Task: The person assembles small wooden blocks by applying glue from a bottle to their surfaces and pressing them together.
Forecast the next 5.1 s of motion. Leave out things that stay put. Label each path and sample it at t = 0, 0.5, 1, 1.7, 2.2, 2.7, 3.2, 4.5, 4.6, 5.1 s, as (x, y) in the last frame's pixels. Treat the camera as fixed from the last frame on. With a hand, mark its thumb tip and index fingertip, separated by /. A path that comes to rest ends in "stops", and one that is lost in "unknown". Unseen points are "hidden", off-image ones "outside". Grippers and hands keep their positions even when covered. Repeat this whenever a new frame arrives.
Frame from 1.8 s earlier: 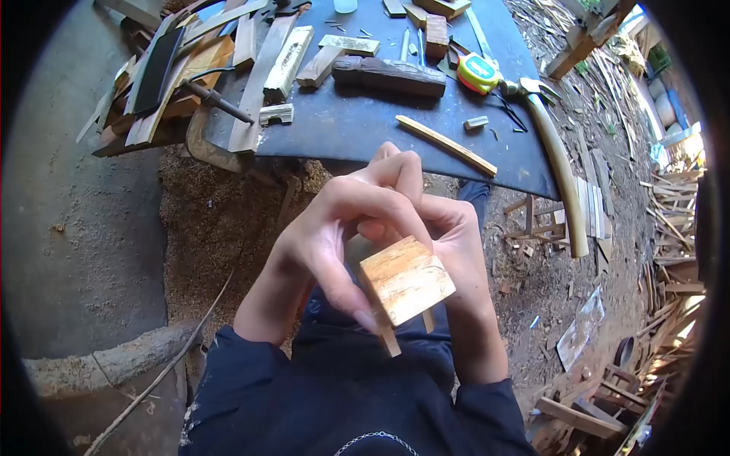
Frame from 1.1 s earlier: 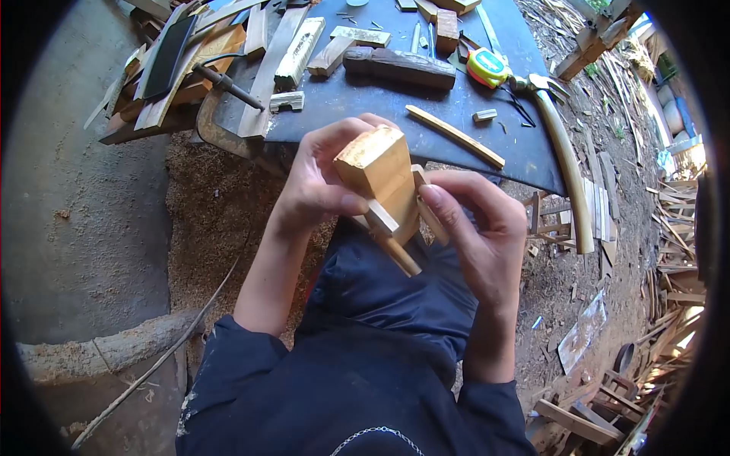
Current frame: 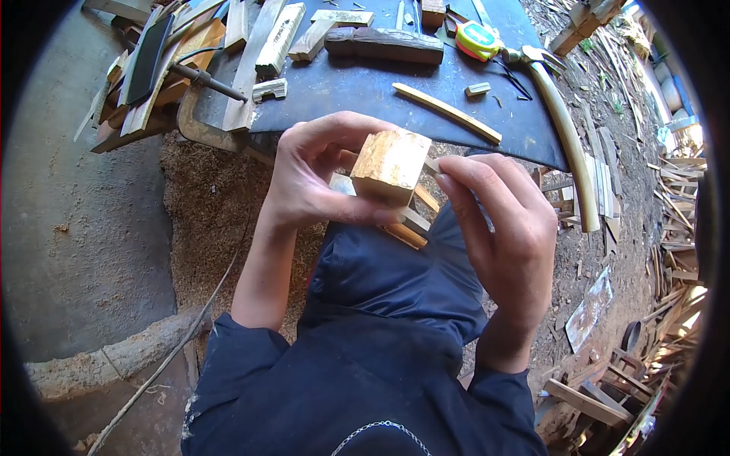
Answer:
wooden block assembly with angled sticks: (389, 177) (389, 173) (375, 152) (373, 142) (392, 157) (399, 154) (356, 143) (345, 116) (372, 106) (419, 90)
short pale wooden stick: (415, 220) (418, 213) (411, 186) (414, 176) (423, 136) (406, 115) (369, 105) (367, 83) (394, 72) (437, 53)
white plastic glue bottle: outside outside outside outside outside outside outside outside outside (577, 79)
left hand: (382, 227)/(389, 129) (390, 215)/(393, 131) (389, 193)/(370, 98) (391, 183)/(364, 87) (405, 141)/(381, 90) (391, 123)/(379, 96) (345, 109)/(344, 90) (339, 79)/(348, 68) (367, 65)/(373, 59) (424, 48)/(418, 55)
right hand: (444, 186)/(448, 168) (439, 177)/(441, 156) (437, 176)/(449, 115) (405, 191)/(430, 142) (419, 151)/(433, 146) (419, 121)/(424, 124) (383, 89)/(399, 90) outside outside (575, 93)/(577, 73)

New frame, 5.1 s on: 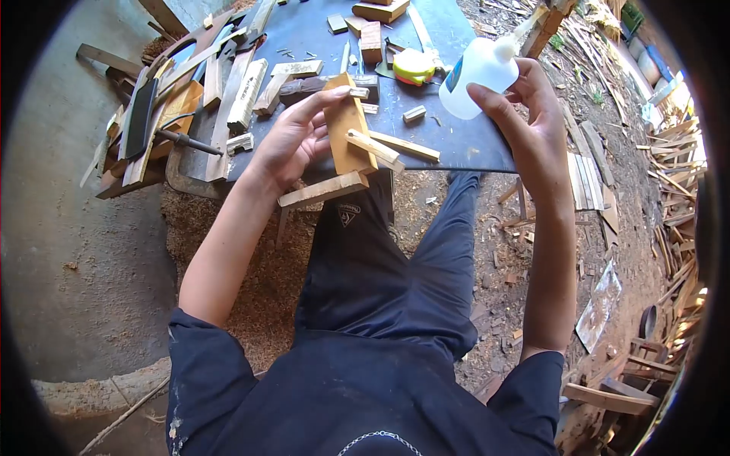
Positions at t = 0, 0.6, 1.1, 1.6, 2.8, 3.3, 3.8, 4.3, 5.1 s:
wooden block assembly with angled sticks: (348, 129) (339, 173) (308, 144) (308, 142) (306, 160) (305, 160) (305, 160) (307, 155) (307, 148)
short pale wooden stick: (358, 92) (359, 141) (317, 104) (318, 102) (325, 129) (324, 129) (322, 130) stops
white plastic glue bottle: (479, 78) (437, 130) (396, 132) (402, 133) (386, 148) (377, 149) (370, 152) (369, 154) (355, 149)
left hand: (340, 93)/(347, 97) (340, 138)/(344, 126) (293, 109)/(308, 108) (291, 110)/(308, 105) (314, 129)/(313, 119) (314, 130)/(314, 110) (310, 131)/(310, 119) (331, 167)/(308, 131) (318, 176)/(332, 130)
right hand: (472, 92)/(486, 71) (437, 153)/(452, 104) (401, 153)/(415, 106) (405, 150)/(421, 110) (385, 162)/(403, 125) (381, 165)/(399, 126) (374, 169)/(391, 130) (374, 168)/(393, 131) (371, 164)/(388, 131)

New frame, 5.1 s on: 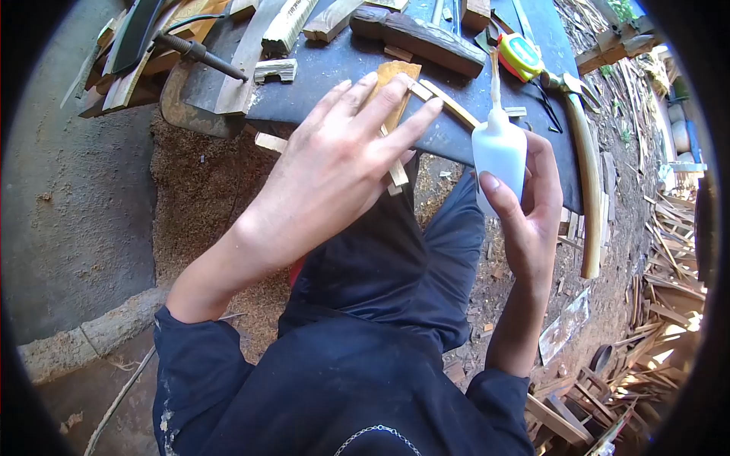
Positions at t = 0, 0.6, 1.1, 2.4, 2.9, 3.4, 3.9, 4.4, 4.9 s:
wooden block assembly with angled sticks: (394, 112) (388, 116) (386, 115) (393, 121) (388, 126) hidden hidden hidden hidden
white plastic glue bottle: (500, 163) (522, 143) (518, 145) hidden hidden hidden hidden hidden hidden
left hand: (394, 152)/(442, 103) (392, 153)/(435, 106) (396, 153)/(440, 110) (370, 182)/(413, 142) (366, 182)/(406, 142) unknown
right hand: (483, 172)/(504, 134) (504, 158)/(527, 114) (503, 157)/(519, 106) unknown

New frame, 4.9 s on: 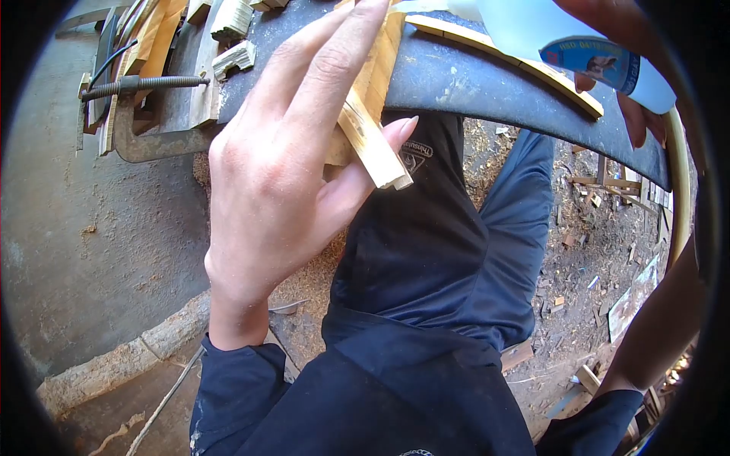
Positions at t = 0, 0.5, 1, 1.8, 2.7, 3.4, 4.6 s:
wooden block assembly with angled sticks: hidden hidden (351, 73) (339, 71) (369, 90) (358, 103) (371, 67)
short pale wooden stick: hidden hidden (397, 21) (383, 11) (409, 21) hidden hidden
white plastic glue bottle: hidden (614, 80) (658, 88) (645, 60) (646, 69) (657, 82) (668, 88)

